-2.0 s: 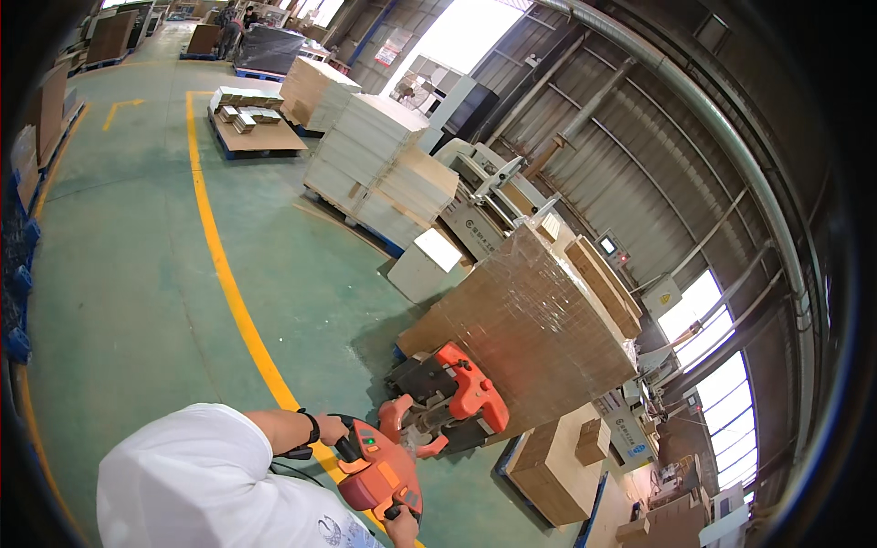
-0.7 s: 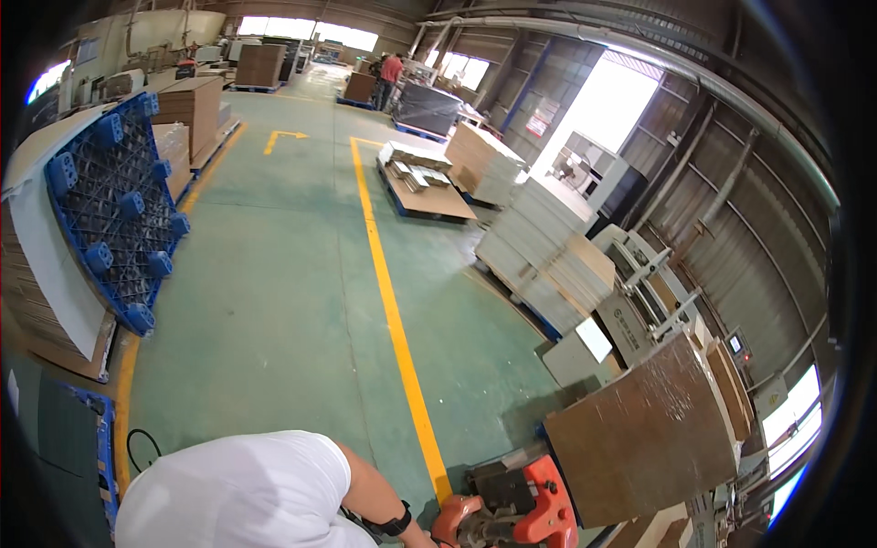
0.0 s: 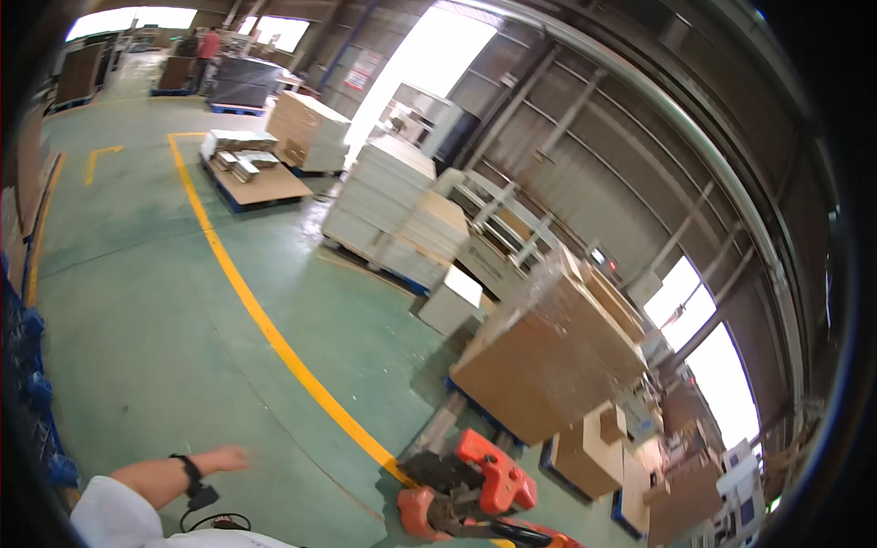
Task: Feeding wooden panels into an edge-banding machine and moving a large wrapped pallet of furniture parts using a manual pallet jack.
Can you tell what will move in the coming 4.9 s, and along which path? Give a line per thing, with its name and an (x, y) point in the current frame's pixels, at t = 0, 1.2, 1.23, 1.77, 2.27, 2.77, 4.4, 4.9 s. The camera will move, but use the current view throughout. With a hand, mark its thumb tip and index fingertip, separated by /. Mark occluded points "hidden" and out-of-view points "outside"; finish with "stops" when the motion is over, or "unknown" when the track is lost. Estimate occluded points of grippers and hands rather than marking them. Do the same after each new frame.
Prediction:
clear plastic stretch wrap: (541, 322) (541, 322) (541, 322) (541, 322) (541, 322) (541, 322) (545, 293) (550, 280)
left hand: (249, 467)/(249, 463) (166, 349)/(163, 348) (177, 339)/(174, 337) (407, 262)/(405, 265) (430, 276)/(424, 278) (528, 268)/(528, 268) (571, 281)/(569, 283) (577, 285)/(577, 285)
right hand: outside (519, 323)/(537, 333) (523, 321)/(541, 331) (550, 308)/(557, 308) unknown

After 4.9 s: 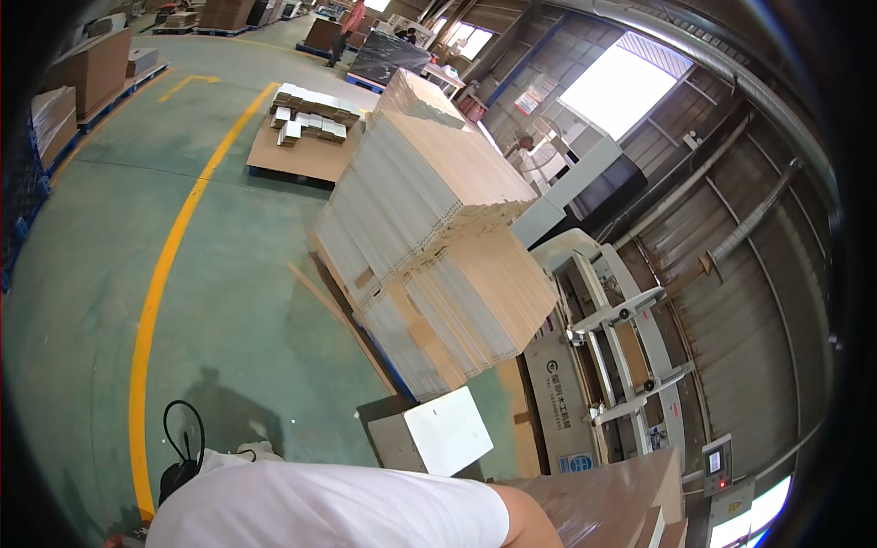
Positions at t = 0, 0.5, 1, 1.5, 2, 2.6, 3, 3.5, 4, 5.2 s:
clear plastic stretch wrap: (596, 514) (587, 504) (574, 510) (565, 509) (546, 537) outside outside hidden hidden outside
left hand: outside outside outside outside outside outside outside (472, 544)/outside (464, 542)/(469, 546) outside

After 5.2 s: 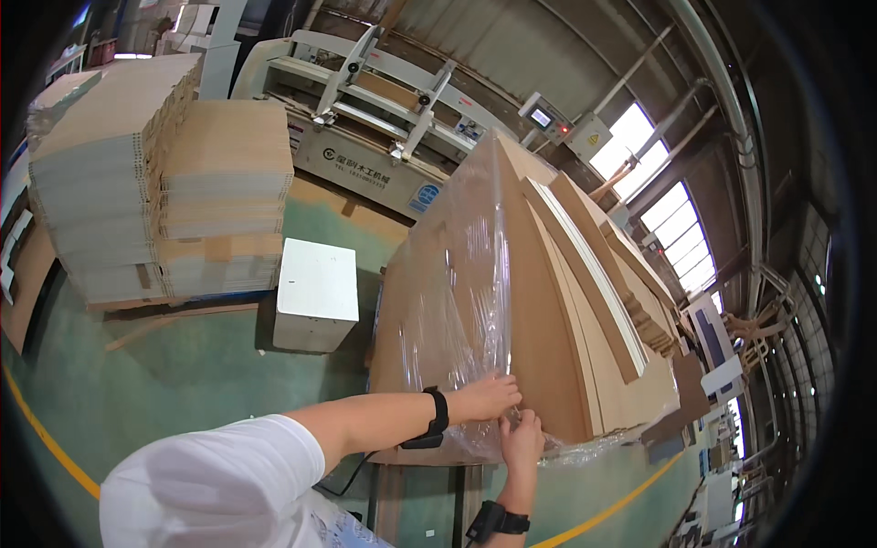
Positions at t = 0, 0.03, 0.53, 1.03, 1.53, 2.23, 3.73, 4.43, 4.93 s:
clear plastic stretch wrap: (473, 356) (476, 360) (479, 392) (469, 369) (464, 367) (472, 321) (460, 226) stops
thick bundle of white-edged wooden strips: (588, 274) (588, 274) (588, 274) (588, 274) (588, 274) (588, 274) (588, 274) (588, 274) (571, 284)
left hand: (503, 409)/(509, 403) (505, 408)/(510, 402) (495, 392)/(494, 390) (465, 400)/(471, 390) (462, 394)/(480, 386) (431, 396)/(446, 391) (527, 206)/(524, 196) (509, 172)/(521, 165) (550, 198)/(564, 218)
right hand: (505, 420)/(522, 419) (506, 421)/(521, 421) (493, 519)/(501, 526) (482, 475)/(502, 460) (464, 441)/(473, 451) (452, 484)/(451, 481) (477, 353)/(471, 356) (472, 285)/(468, 293) (521, 224)/(536, 230)

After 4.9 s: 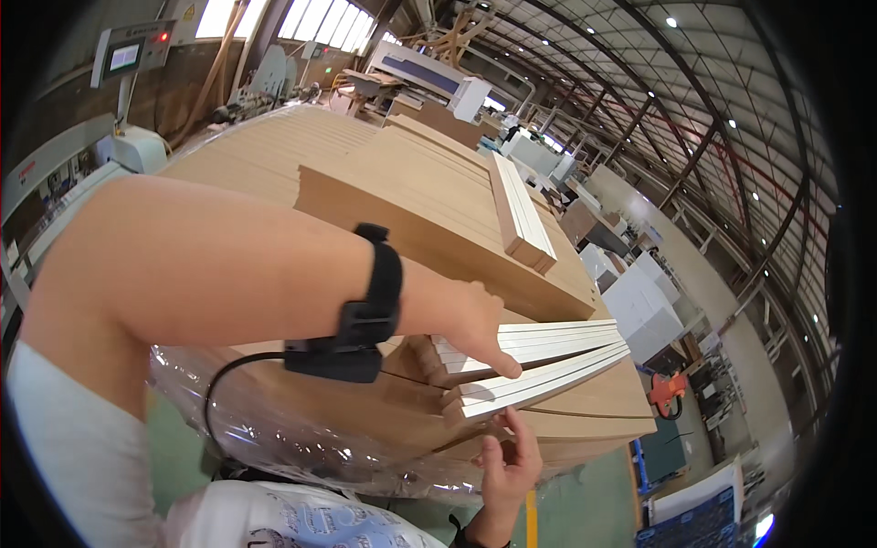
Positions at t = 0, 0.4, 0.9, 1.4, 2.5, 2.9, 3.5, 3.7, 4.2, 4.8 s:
thick bundle of white-edged wooden strips: (534, 363) (529, 355) (445, 345) (357, 342) hidden hidden hidden hidden hidden hidden
left hand: (512, 384)/(489, 330) (478, 403)/(478, 323) (296, 439)/(330, 259) (104, 405)/(136, 278) unknown
right hand: (485, 440)/(507, 416) (436, 486)/(462, 424) (543, 431)/(484, 354) (461, 395)/(418, 321) unknown

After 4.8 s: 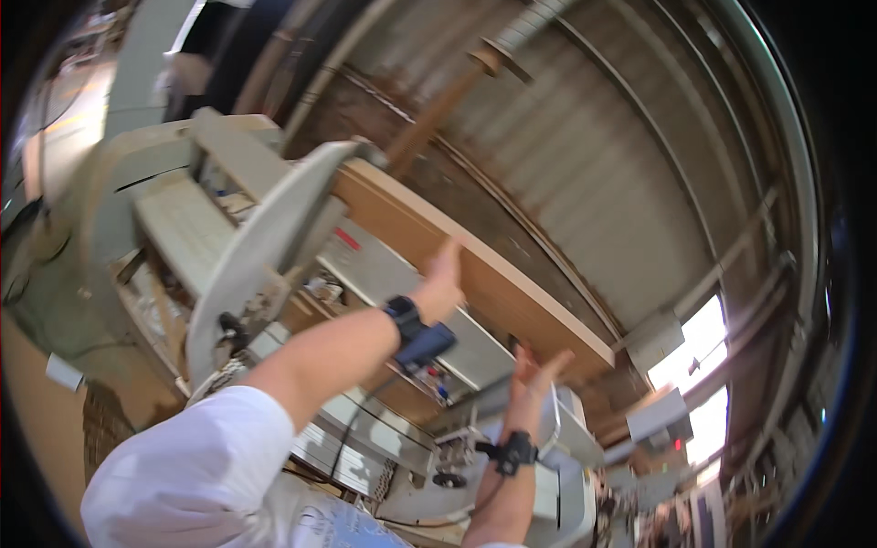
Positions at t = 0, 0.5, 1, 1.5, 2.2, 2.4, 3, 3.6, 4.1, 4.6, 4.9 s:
thick bundle of white-edged wooden strips: (477, 274) (427, 324) (371, 345) (381, 342) stops
slim bundle of white-edged wooden strips: (329, 459) (329, 459) (329, 459) (329, 459) (284, 424) (282, 429) (313, 447) (306, 518) outside outside (333, 504)
left hand: (463, 235)/(454, 249) (395, 279)/(389, 287) (359, 316)/(356, 322) (240, 441)/(240, 444) (223, 375)/(227, 371) (220, 386)/(223, 378) (278, 459)/(304, 436) (245, 509)/(266, 483) outside outside (199, 537)/(199, 517)
right hand: (571, 354)/(551, 342) (497, 362)/(470, 357) (385, 430)/(371, 430) (359, 507)/(353, 512) outside outside outside outside outside outside outside/(363, 529)

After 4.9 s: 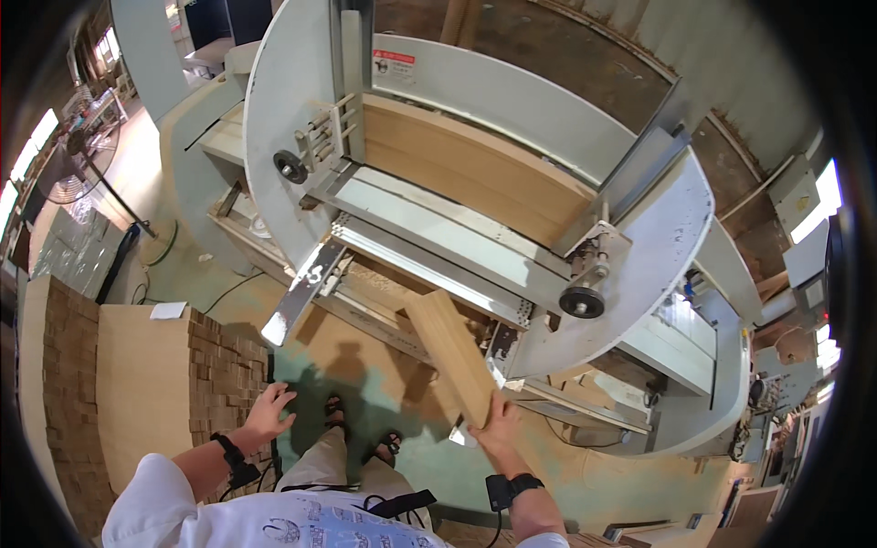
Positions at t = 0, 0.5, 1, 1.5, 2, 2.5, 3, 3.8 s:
slim bundle of white-edged wooden strips: (455, 363) (459, 345) (299, 363) (96, 357) (143, 535) (175, 511) (178, 508) (180, 529)
left hand: (297, 420)/(297, 396) (303, 423)/(304, 408) (282, 419)/(278, 407) (173, 399)/(155, 358) outside/(144, 547) (199, 540)/(200, 533) (181, 512)/(188, 509) (183, 538)/(187, 540)
right hand: (467, 432)/(493, 396) (496, 426)/(510, 407) (387, 389)/(397, 339) (108, 394)/(108, 337) (152, 528)/(140, 512) (173, 493)/(156, 481) (169, 495)/(153, 482) (152, 474)/(151, 463)

